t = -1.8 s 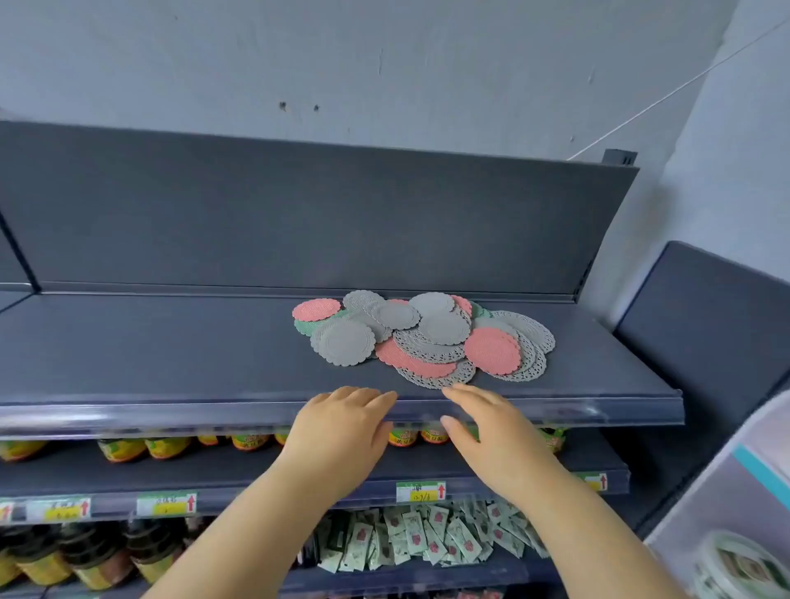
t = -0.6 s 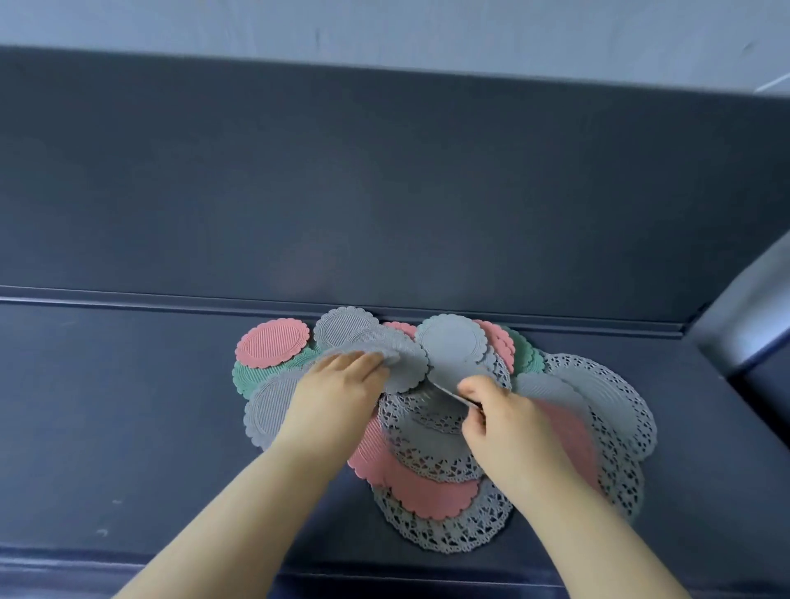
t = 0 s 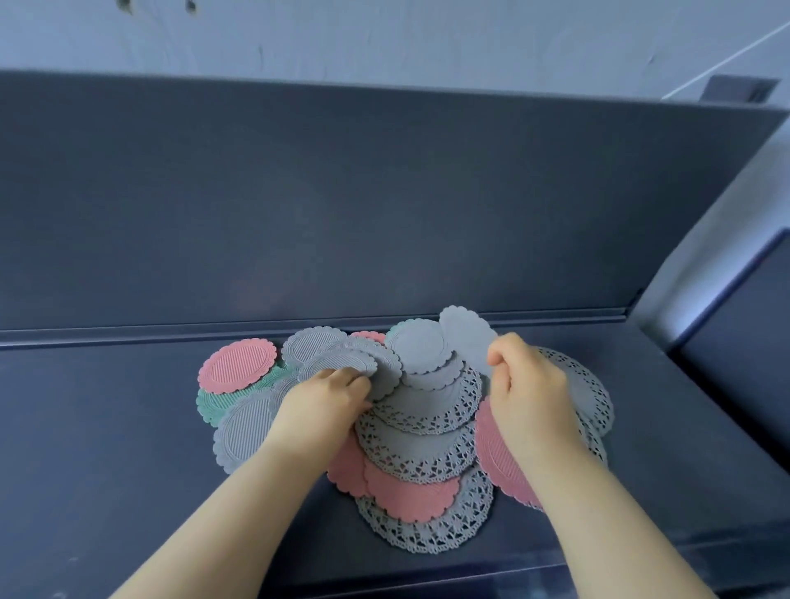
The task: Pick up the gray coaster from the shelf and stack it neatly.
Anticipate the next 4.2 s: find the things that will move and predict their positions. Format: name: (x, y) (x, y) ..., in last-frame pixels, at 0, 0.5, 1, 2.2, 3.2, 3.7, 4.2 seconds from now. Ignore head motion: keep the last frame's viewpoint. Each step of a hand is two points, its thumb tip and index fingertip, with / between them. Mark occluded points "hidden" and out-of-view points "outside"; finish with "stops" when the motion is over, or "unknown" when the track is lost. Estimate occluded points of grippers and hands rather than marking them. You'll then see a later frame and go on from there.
small gray scalloped coaster: (338, 367) (338, 357) (281, 343) outside outside outside outside
small gray scalloped coaster: (372, 366) (370, 356) (285, 343) outside outside outside outside
small gray scalloped coaster: (469, 338) (424, 331) (332, 344) outside outside outside outside
small gray scalloped coaster: (418, 346) (418, 341) (331, 353) outside outside outside outside
left hand: (353, 425)/(352, 409) (327, 430)/(346, 396) (236, 411)/(263, 362) outside outside outside outside
right hand: (507, 363)/(491, 360) (467, 389)/(445, 380) (364, 364)/(348, 338) outside outside outside outside

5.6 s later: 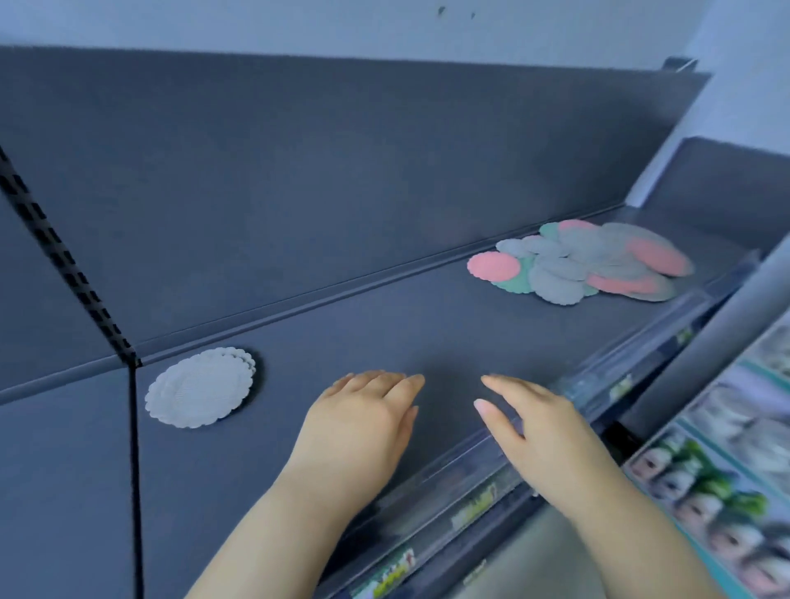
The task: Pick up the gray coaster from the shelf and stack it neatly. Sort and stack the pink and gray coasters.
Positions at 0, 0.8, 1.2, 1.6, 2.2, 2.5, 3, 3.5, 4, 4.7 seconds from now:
small gray scalloped coaster: hidden (587, 243) (587, 243) (587, 243) (587, 243) (587, 243) (589, 239) (604, 232) (617, 243) (601, 247)
small pink scalloped coaster: (658, 257) (658, 257) (658, 257) (658, 257) (657, 253) (662, 248) (661, 240) (646, 241) (626, 224) (611, 229)
left hand: (409, 413)/(414, 391) (729, 388)/(727, 392) (728, 289)/(717, 291) (690, 265)/(680, 264) (689, 267)/(668, 275) (678, 262)/(663, 272) (608, 253)/(599, 242) (616, 253)/(613, 228) (629, 270)/(630, 245) (610, 280)/(608, 256)
right hand: (478, 399)/(476, 367) (776, 404)/(751, 385) (746, 307)/(727, 299) (708, 258)/(695, 250) (685, 260)/(681, 260) (687, 253)/(693, 245) (682, 252)/(680, 221) (674, 261)/(664, 243) (658, 233)/(642, 224) (643, 237)/(632, 233)

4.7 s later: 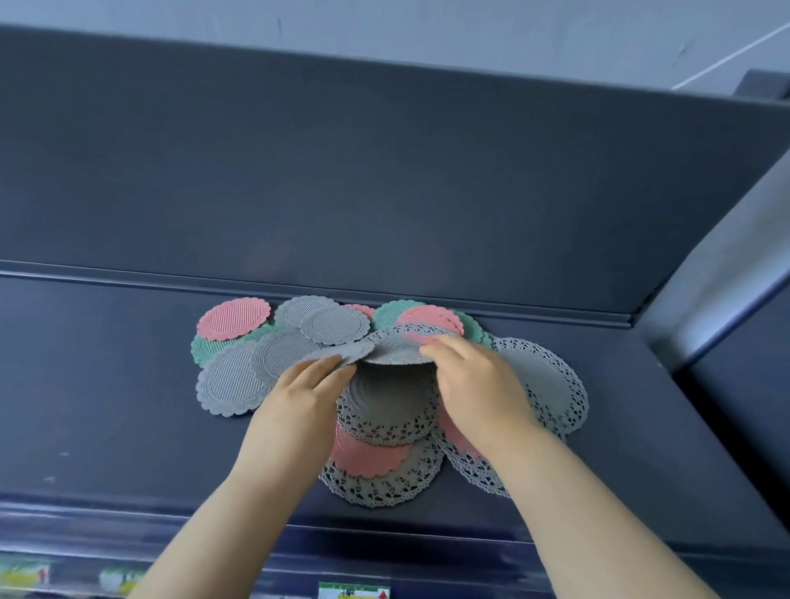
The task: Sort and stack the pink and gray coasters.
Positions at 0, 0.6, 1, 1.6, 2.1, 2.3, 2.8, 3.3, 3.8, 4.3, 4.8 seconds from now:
small gray scalloped coaster: (341, 353) (342, 324) (214, 401) outside outside outside outside outside outside stops
small pink scalloped coaster: (427, 340) (522, 343) (353, 364) outside outside outside outside outside outside outside outside
large gray lace-edged mat: (405, 346) (484, 356) (316, 378) outside outside outside outside outside outside outside outside
left hand: (309, 410)/(340, 373) (320, 372)/(336, 341) (196, 451)/(222, 418) outside outside outside outside outside outside outside outside
right hand: (448, 375)/(430, 359) (555, 373)/(515, 346) (379, 392)/(355, 362) outside outside outside outside outside outside outside outside

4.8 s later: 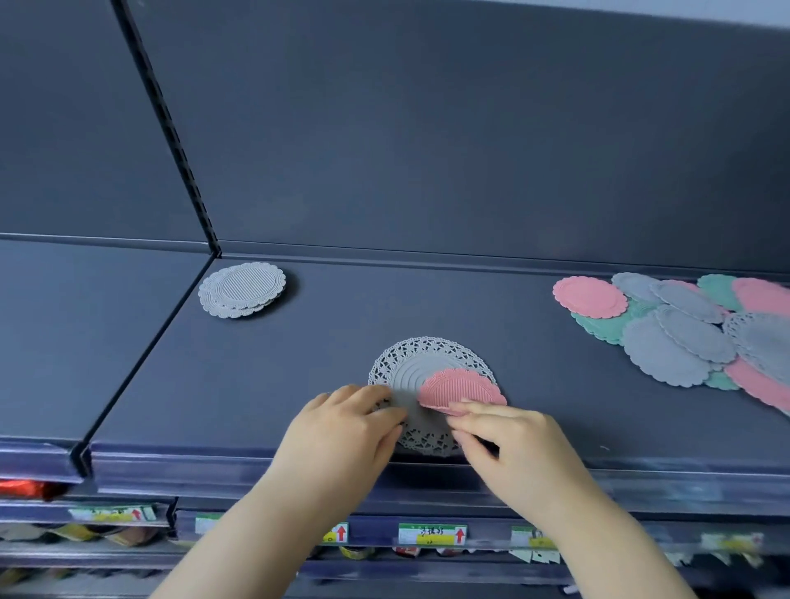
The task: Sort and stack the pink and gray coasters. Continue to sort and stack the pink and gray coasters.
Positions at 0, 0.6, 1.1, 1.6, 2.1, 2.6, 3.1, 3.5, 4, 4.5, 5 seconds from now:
small pink scalloped coaster: (462, 392) (383, 299) (322, 290) (340, 296) stops
left hand: (394, 424)/(398, 429) (329, 374)/(328, 393) (196, 321)/(193, 347) (223, 317)/(217, 341) (479, 584)/(458, 584) outside outside outside outside outside outside
right hand: (462, 432)/(443, 426) (400, 295)/(376, 280) (303, 308)/(310, 319) (321, 308)/(321, 319) outside outside outside outside outside outside outside

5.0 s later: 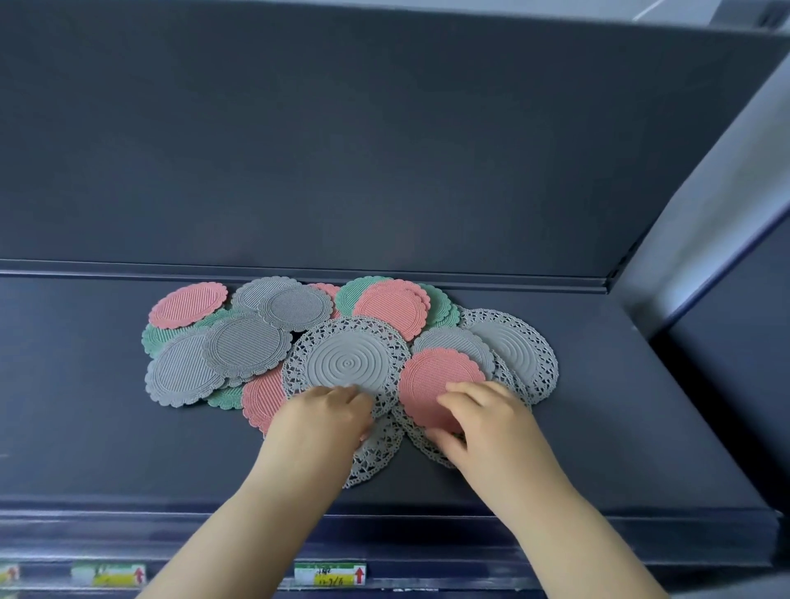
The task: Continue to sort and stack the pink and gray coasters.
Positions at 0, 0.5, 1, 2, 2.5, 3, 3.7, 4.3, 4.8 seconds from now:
small pink scalloped coaster: (441, 388) (444, 378) (464, 334) (473, 353) (491, 358) (361, 353) outside outside outside
large gray lace-edged mat: (347, 367) (346, 362) (334, 338) (341, 364) (358, 349) (227, 406) outside outside outside
small gray scalloped coaster: (453, 352) (453, 352) (453, 352) (459, 358) (469, 363) (341, 382) outside outside outside
left hand: (344, 457)/(351, 436) (341, 437)/(349, 422) (292, 409)/(340, 358) (317, 429)/(358, 359) (370, 373)/(368, 371) (173, 422)/(188, 411) outside outside outside
right hand: (430, 452)/(444, 418) (455, 437)/(449, 420) (487, 363)/(457, 335) (488, 401)/(477, 389) (501, 401)/(491, 383) (380, 392)/(369, 377) outside outside outside

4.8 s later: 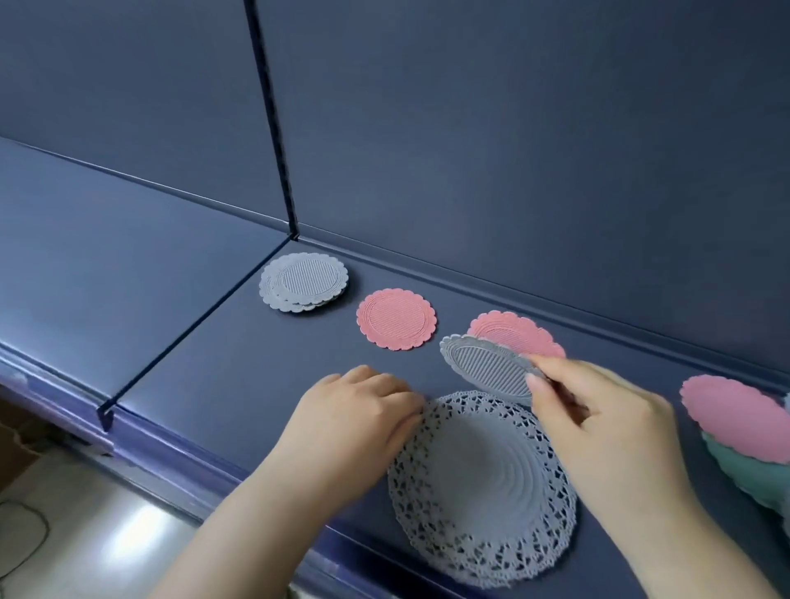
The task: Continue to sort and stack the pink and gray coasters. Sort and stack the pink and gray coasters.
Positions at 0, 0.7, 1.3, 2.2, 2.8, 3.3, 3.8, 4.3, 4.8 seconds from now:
small pink scalloped coaster: (516, 340) (319, 253) (361, 243) (388, 312) (388, 312) hidden hidden hidden hidden
small gray scalloped coaster: (491, 368) (318, 267) (321, 275) (321, 275) (321, 275) hidden hidden hidden hidden
left hand: (419, 413)/(423, 413) (226, 294)/(245, 307) (224, 297)/(244, 313) (264, 357)/(294, 365) outside outside outside outside outside
right hand: (537, 380)/(521, 362) (305, 291)/(297, 269) (356, 270)/(349, 214) (345, 383)/(356, 361) outside unknown

